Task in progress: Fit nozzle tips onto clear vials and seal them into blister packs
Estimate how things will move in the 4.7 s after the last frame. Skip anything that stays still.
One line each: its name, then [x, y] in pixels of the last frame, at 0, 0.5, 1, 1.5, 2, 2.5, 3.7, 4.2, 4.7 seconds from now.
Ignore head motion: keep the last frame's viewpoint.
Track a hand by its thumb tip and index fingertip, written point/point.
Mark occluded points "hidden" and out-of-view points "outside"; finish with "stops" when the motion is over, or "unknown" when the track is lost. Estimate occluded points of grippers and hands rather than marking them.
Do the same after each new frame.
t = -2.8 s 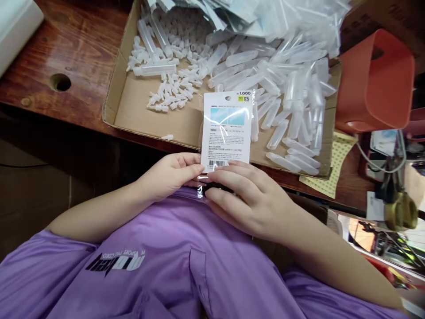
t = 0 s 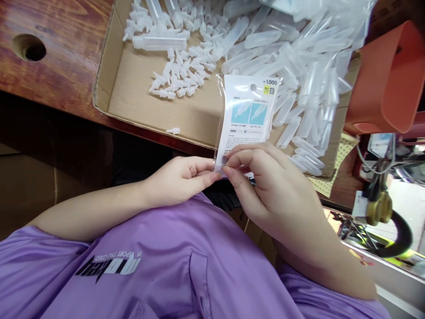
clear retail pack with printed card: [246, 122] [230, 132] [231, 136] [243, 134] [251, 136] [244, 145] stops
left hand: [236, 176]/[239, 179] [233, 158]/[234, 170] [229, 160]/[227, 176] [233, 175]/[233, 181] [233, 173]/[229, 186] [227, 166]/[229, 177] [218, 202]/[230, 186] [216, 198]/[230, 191] [219, 200]/[229, 188]
right hand: [231, 168]/[228, 171] [235, 178]/[225, 175] [232, 193]/[223, 192] [234, 196]/[242, 173] [228, 197]/[226, 197] [225, 223]/[219, 229] [213, 187]/[219, 189] [212, 186]/[218, 189] [210, 184]/[219, 190]

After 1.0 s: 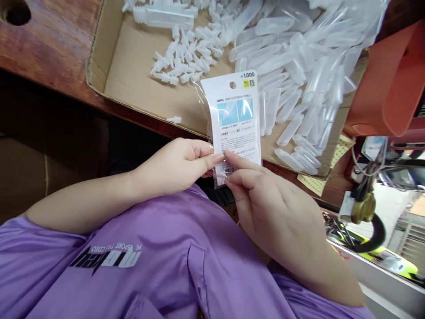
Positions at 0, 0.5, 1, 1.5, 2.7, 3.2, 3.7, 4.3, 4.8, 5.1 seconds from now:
clear retail pack with printed card: [235, 127] [248, 125] [257, 128] [248, 137] [246, 136] [246, 137] [247, 136] [246, 138] [239, 136] [236, 137]
left hand: [232, 152]/[229, 169] [234, 168]/[234, 174] [235, 166]/[230, 179] [229, 158]/[230, 170] [218, 194]/[231, 179] [215, 191]/[230, 184] [219, 192]/[230, 181] [219, 179]/[223, 175] [224, 187]/[219, 170] [213, 180]/[210, 170]
right hand: [232, 187]/[224, 185] [233, 190]/[244, 166] [227, 190]/[226, 190] [223, 216]/[216, 222] [213, 179]/[218, 182] [212, 178]/[218, 182] [210, 177]/[218, 183] [249, 184]/[251, 171] [235, 191]/[242, 193] [243, 188]/[244, 192]

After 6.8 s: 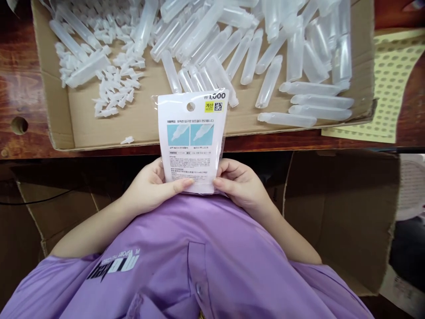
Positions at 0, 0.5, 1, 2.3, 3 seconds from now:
clear retail pack with printed card: [191, 142] [179, 157] [209, 215] [165, 166] [160, 154]
left hand: [196, 184]/[192, 161] [185, 189]/[189, 178] [190, 199]/[205, 177] [166, 194]/[179, 167] [169, 177]/[179, 158]
right hand: [211, 181]/[214, 179] [217, 180]/[208, 174] [214, 195]/[203, 184] [195, 177]/[187, 179] [200, 175]/[201, 180]

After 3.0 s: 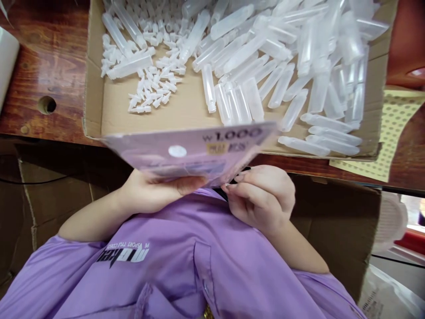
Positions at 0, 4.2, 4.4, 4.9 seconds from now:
clear retail pack with printed card: [193, 158] [216, 143] [215, 144] [208, 136]
left hand: [206, 182]/[216, 166] [208, 186]/[214, 181] [207, 187]/[215, 182] [206, 185]/[209, 169]

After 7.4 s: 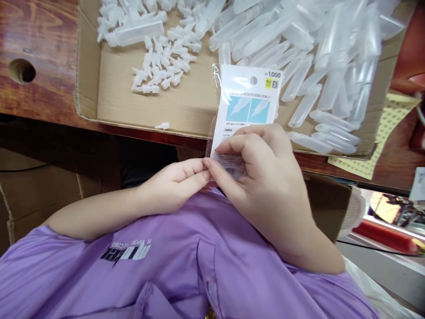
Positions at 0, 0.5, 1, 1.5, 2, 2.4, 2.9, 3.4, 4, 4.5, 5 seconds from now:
clear retail pack with printed card: [245, 120] [244, 120] [244, 130] [229, 135] [221, 145] [222, 145] [231, 154] [240, 138] [312, 140] hidden hidden
left hand: [221, 170]/[229, 182] [220, 171]/[228, 185] [210, 163]/[222, 168] [214, 178]/[216, 178] [227, 184]/[221, 169] [223, 181]/[219, 172] [225, 195]/[225, 176] [223, 189]/[246, 181] [255, 142]/[269, 182] unknown
right hand: [215, 157]/[216, 156] [218, 153]/[216, 155] [251, 197]/[289, 163] [248, 179]/[246, 181] [246, 171]/[246, 177] [249, 179]/[241, 182] [253, 193]/[249, 192] [247, 187]/[256, 173] unknown

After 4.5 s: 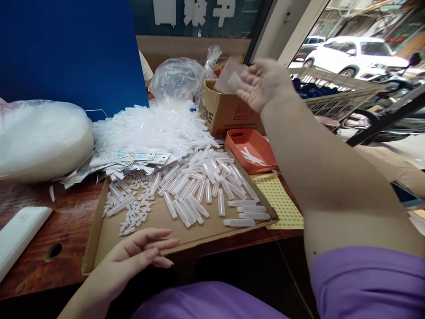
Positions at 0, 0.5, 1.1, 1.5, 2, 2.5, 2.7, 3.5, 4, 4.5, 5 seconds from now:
clear plastic vial: [239, 222] [239, 222] [229, 219] [220, 216] [170, 259] [141, 285] [135, 287] [160, 281] [150, 284] [133, 300] [162, 283]
clear plastic vial: [170, 205] [170, 205] [171, 205] [169, 206] [158, 263] [130, 290] [125, 285] [150, 285] [139, 283] [123, 291] [153, 280]
small white nozzle tip: hidden hidden hidden hidden hidden hidden [152, 213] [156, 273] [153, 266] [133, 262] [163, 267]
small white nozzle tip: [141, 254] [141, 254] [141, 254] [141, 254] [141, 254] [141, 254] [141, 254] [141, 254] [141, 254] [144, 257] [149, 262]
left hand: [159, 249]/[168, 235] [125, 204]/[126, 197] [173, 213]/[179, 209] [170, 206]/[172, 206] [170, 272]/[175, 263] [140, 285]/[154, 272] [133, 278]/[147, 282] [161, 291]/[167, 290] [149, 287]/[161, 294] [133, 269]/[143, 277] [165, 280]/[166, 295]
right hand: [245, 72]/[238, 81] [238, 209]/[237, 213] [220, 216]/[224, 217] [214, 204]/[211, 197] [166, 268]/[163, 244] [150, 213]/[150, 214] [154, 214]/[153, 214] [157, 272]/[160, 276] [143, 254]/[145, 257] [153, 247]/[155, 251] [144, 260]/[155, 252]

